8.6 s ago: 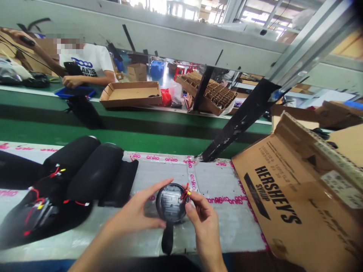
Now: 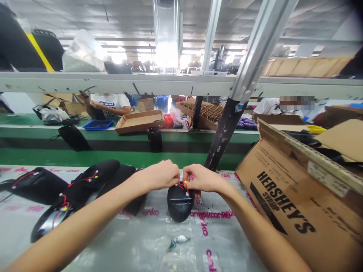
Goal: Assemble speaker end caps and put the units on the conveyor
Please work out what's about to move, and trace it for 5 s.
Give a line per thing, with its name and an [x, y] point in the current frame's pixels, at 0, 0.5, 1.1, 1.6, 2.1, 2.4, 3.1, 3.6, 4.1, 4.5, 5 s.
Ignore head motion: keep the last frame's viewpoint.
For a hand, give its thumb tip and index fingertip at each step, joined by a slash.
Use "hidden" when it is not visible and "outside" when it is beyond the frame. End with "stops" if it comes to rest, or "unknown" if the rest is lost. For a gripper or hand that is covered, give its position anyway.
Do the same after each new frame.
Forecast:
black fabric-covered speaker body: [180, 201] [181, 200] [182, 200] [181, 200] [180, 202] [181, 202] [180, 199] [166, 203] [179, 198] [182, 194] [178, 191]
left hand: [175, 181]/[174, 188] [177, 180]/[176, 184] [183, 232]/[174, 187] [192, 230]/[180, 187] [189, 228]/[181, 191] [188, 229]/[180, 188] [174, 192]/[184, 186] [159, 193]/[166, 192] [181, 221]/[175, 182] [185, 210]/[176, 179] [179, 203]/[173, 176]
right hand: [183, 189]/[186, 184] [182, 187]/[184, 185] [186, 185]/[183, 186] [177, 184]/[170, 187] [175, 187]/[168, 192] [176, 187]/[171, 194] [190, 197]/[182, 181] [165, 223]/[170, 182] [180, 215]/[184, 181] [184, 206]/[188, 180] [180, 205]/[186, 180]

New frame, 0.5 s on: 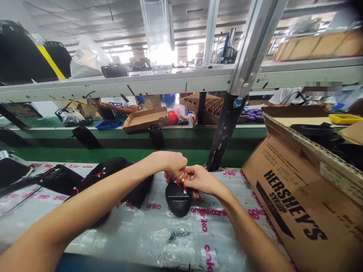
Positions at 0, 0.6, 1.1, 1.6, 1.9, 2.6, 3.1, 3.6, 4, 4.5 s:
black fabric-covered speaker body: [179, 197] [180, 197] [179, 197] [178, 199] [178, 199] [177, 196] [164, 199] [177, 195] [179, 191] [175, 189]
left hand: [175, 178]/[173, 182] [179, 228]/[174, 184] [189, 226]/[179, 185] [186, 223]/[180, 188] [184, 224]/[180, 186] [172, 190]/[182, 184] [158, 190]/[165, 189] [177, 218]/[174, 180] [181, 207]/[176, 176] [175, 201]/[171, 174]
right hand: [180, 185]/[182, 183] [185, 183]/[181, 184] [176, 182]/[168, 184] [173, 185]/[166, 190] [175, 185]/[169, 191] [186, 195]/[181, 178] [164, 217]/[169, 180] [177, 211]/[183, 179] [181, 203]/[187, 178] [176, 202]/[184, 178]

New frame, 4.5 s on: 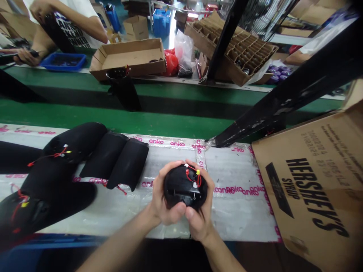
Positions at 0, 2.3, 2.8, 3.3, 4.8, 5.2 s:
black fabric-covered speaker body: [185, 187] hidden hidden [182, 188] [188, 197] [186, 199]
right hand: [187, 206]/[198, 169] outside unknown

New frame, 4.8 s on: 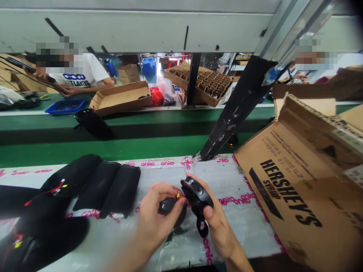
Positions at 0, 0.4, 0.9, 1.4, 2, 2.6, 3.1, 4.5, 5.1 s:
black fabric-covered speaker body: [173, 210] [171, 211] [170, 208] [163, 209] [167, 215] [168, 217] [167, 217] [170, 218] [168, 215]
black end cap with strap: [198, 196] [195, 196] [193, 201] [181, 207] [170, 210] [173, 212] [173, 213] [172, 213] [170, 209]
left hand: [179, 197]/[176, 194] [175, 200]/[178, 199] [177, 203]/[178, 202] [170, 205]/[179, 201] [140, 210]/[151, 195] [160, 248]/[150, 241] unknown
right hand: [204, 206]/[192, 178] [202, 208]/[190, 178] [195, 219]/[186, 180] [171, 245]/[182, 186] [152, 240]/[179, 193] [173, 229]/[181, 193] [174, 229]/[181, 193] [186, 222]/[184, 197] [183, 207]/[182, 194]

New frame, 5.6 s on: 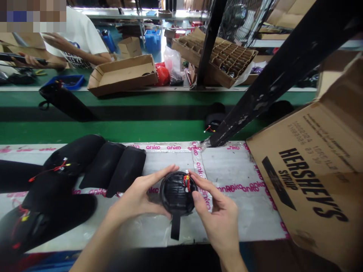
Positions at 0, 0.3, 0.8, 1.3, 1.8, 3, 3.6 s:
left hand: [170, 224]/[172, 166] [158, 181]/[176, 171] [162, 179]/[182, 170] [163, 183]/[182, 171] [171, 219]/[184, 172] [167, 176]/[186, 178] [168, 175]/[188, 176]
right hand: [192, 191]/[189, 179] [192, 189]/[188, 178] [192, 202]/[196, 176] [189, 200]/[192, 178] [187, 202]/[190, 178] [199, 191]/[195, 174] [196, 191]/[196, 187]

